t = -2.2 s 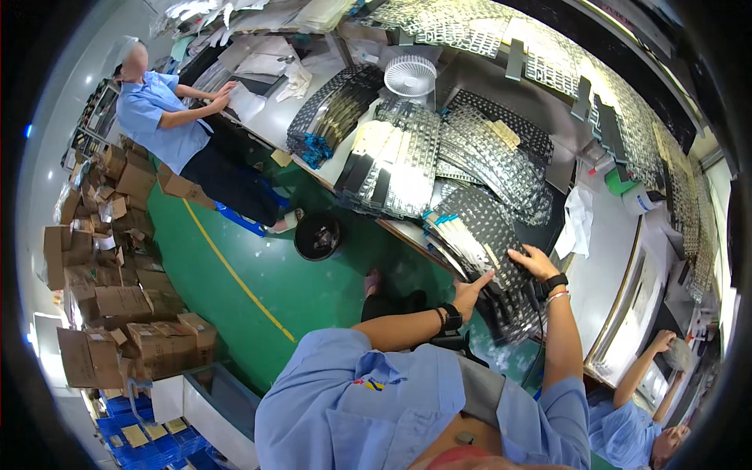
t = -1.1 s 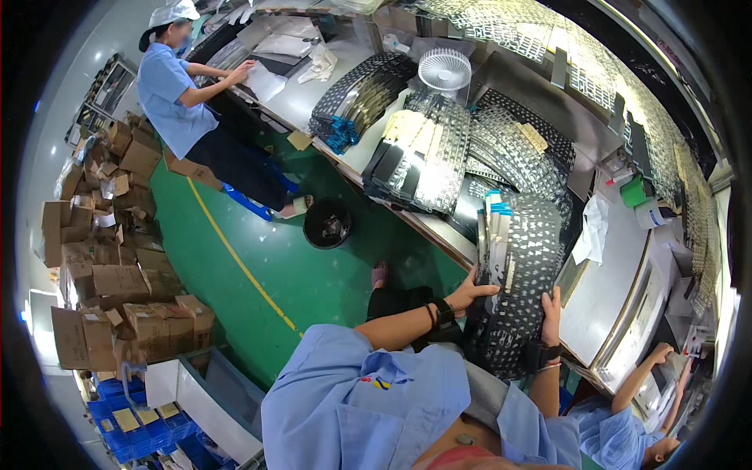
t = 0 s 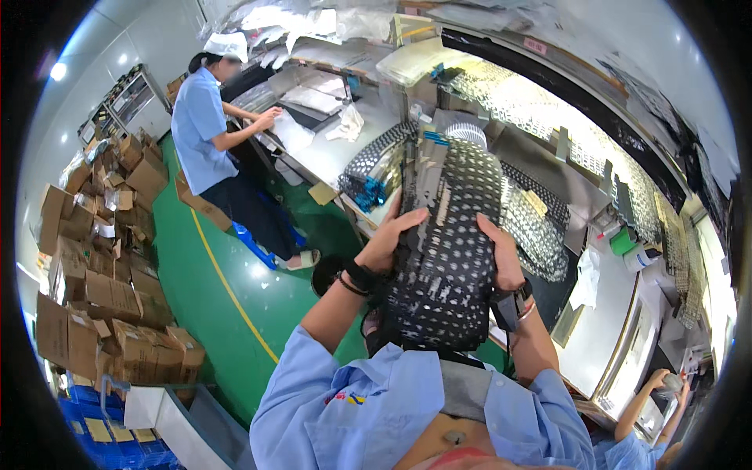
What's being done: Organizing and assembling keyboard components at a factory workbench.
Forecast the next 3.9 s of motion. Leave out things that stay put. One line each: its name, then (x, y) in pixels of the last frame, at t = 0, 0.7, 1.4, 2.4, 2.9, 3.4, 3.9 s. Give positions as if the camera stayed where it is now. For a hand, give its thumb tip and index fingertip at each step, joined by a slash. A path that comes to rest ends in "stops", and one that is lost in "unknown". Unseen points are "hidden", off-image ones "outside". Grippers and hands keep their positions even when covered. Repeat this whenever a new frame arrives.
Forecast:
stack of black perforated keyboard sheets: (444, 241) (383, 138) (388, 150) (394, 139) (400, 147) (401, 150) (390, 161)
left hand: (423, 208)/(406, 188) (387, 110)/(396, 111) (397, 125)/(397, 131) (370, 129)/(376, 129) (378, 150)/(380, 129) (380, 154)/(384, 143) (383, 159)/(383, 156)
right hand: (480, 219)/(466, 223) (413, 134)/(407, 135) (417, 139)/(427, 152) (409, 139)/(437, 157) (410, 148)/(441, 159) (424, 157)/(439, 167) (424, 162)/(415, 163)

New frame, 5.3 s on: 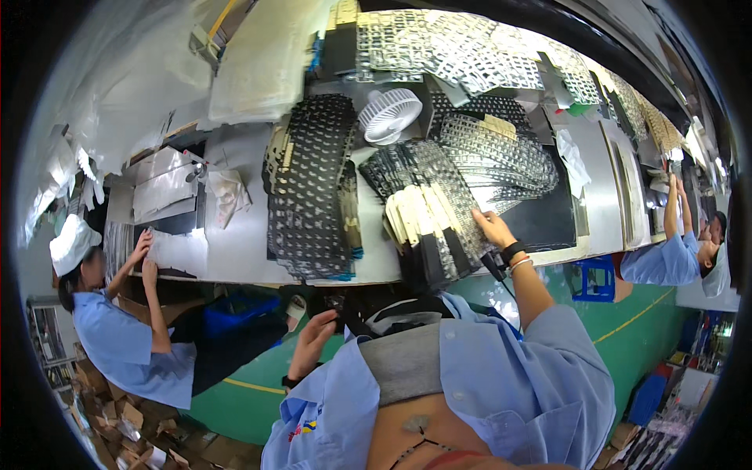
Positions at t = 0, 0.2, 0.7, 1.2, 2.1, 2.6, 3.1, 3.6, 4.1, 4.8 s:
bundle of silver keyboard sheets with cream and black tabs: (425, 211) (417, 210) (390, 214) (391, 215) (394, 210) (396, 215) (431, 231) (494, 291) (490, 301) (467, 313)
left hand: (332, 327)/(332, 313) (397, 290)/(381, 279) (374, 267)/(373, 266) (382, 265)/(383, 260) (381, 266)/(351, 269) (387, 265)/(365, 265) (355, 309)/(375, 275) (468, 338)/(448, 327) (459, 358)/(433, 345) (449, 353)/(428, 337)
right hand: (473, 214)/(482, 217) (453, 218)/(463, 208) (404, 234)/(425, 200) (434, 237)/(447, 223) (421, 208)/(420, 211) (415, 216)/(408, 213) (491, 220)/(459, 211) (475, 251)/(460, 250) (426, 215)/(441, 211) (530, 221)/(494, 224)

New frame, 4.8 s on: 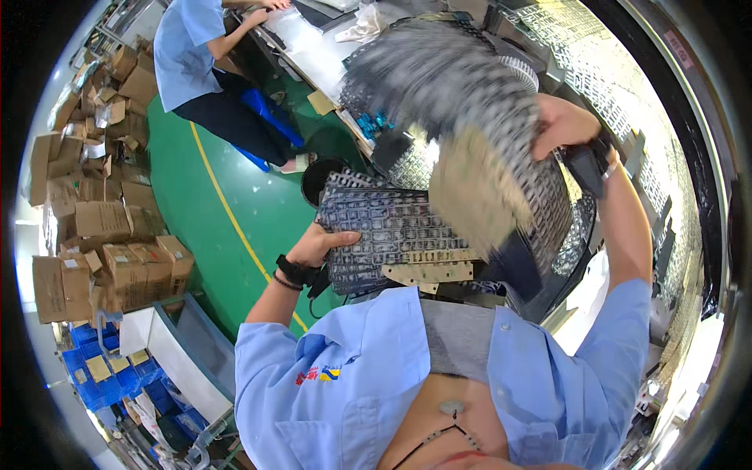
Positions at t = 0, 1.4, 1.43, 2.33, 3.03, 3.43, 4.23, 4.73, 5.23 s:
stack of black perforated keyboard sheets: (414, 31) (414, 31) (414, 31) (414, 31) (414, 31) (426, 59) (420, 55) stops
bundle of silver keyboard sheets with cream and black tabs: (405, 235) (423, 202) (423, 194) (425, 158) stops
left hand: (358, 236)/(361, 211) (369, 205)/(369, 183) (370, 196)/(370, 177) (375, 160)/(348, 150) (373, 53)/(360, 37) (412, 47)/(398, 47) (405, 36)/(390, 40) (342, 41)/(346, 41) (312, 246)/(311, 248)
right hand: (528, 157)/(499, 136) (482, 170)/(482, 151) (477, 158)/(475, 138) (439, 166)/(442, 181) (479, 162)/(490, 165) (437, 96)/(467, 102) (444, 58)/(458, 90) (451, 85)/(462, 96) (476, 296)/(481, 265)

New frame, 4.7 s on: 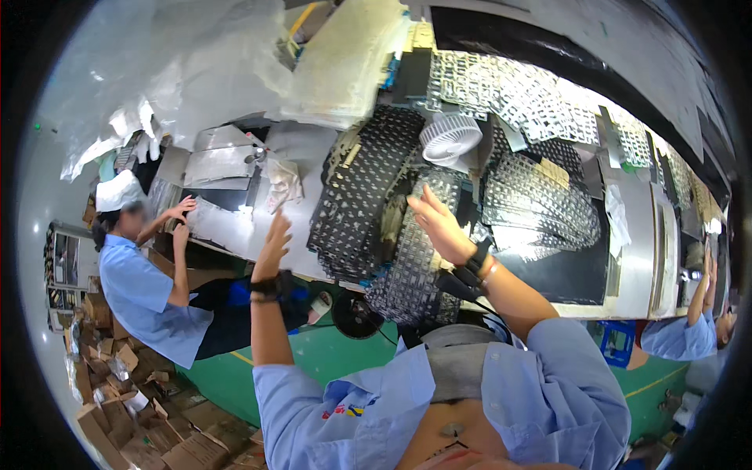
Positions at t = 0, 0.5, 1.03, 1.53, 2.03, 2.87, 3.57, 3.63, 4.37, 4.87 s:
blue plastic stool: hidden hidden (473, 400) (464, 375) hidden hidden hidden hidden hidden hidden
left hand: (280, 226)/(279, 215) (391, 372)/(391, 372) (488, 413)/(466, 408) (490, 370)/(475, 364) (450, 305)/(447, 298) (548, 324)/(552, 314) (529, 164)/(498, 154) (519, 162)/(490, 155) (524, 184)/(488, 166) (526, 190)/(492, 171)
right hand: (414, 205)/(422, 191) (547, 321)/(535, 298) (554, 316)/(544, 298) (549, 323)/(540, 304) (548, 319)/(543, 309) (568, 355)/(564, 347) (561, 241)/(560, 217) (560, 241)/(559, 215) (553, 175)/(551, 162) (554, 185)/(554, 177)

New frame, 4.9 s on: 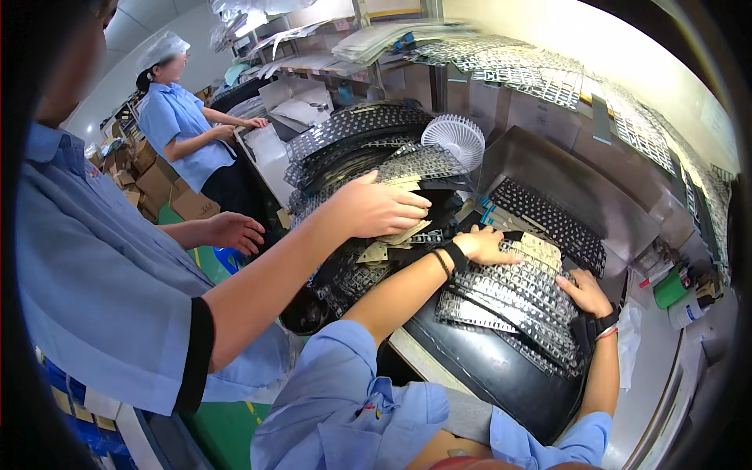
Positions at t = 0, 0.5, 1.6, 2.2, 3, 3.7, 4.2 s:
stack of silver keyboard sheets with cream tab: (517, 296) (508, 283) stops
small white desk fan: (452, 143) (452, 143) (460, 135) stops
left hand: (520, 263)/(498, 235) (432, 197)/(438, 162) (432, 210)/(423, 173) (481, 251)/(495, 230) unknown
right hand: (560, 282)/(568, 281) (512, 154)/(515, 130) (465, 140)/(464, 110) (498, 217)/(495, 173) (586, 397)/(599, 362) (684, 324)/(694, 298) (670, 249)/(675, 230)

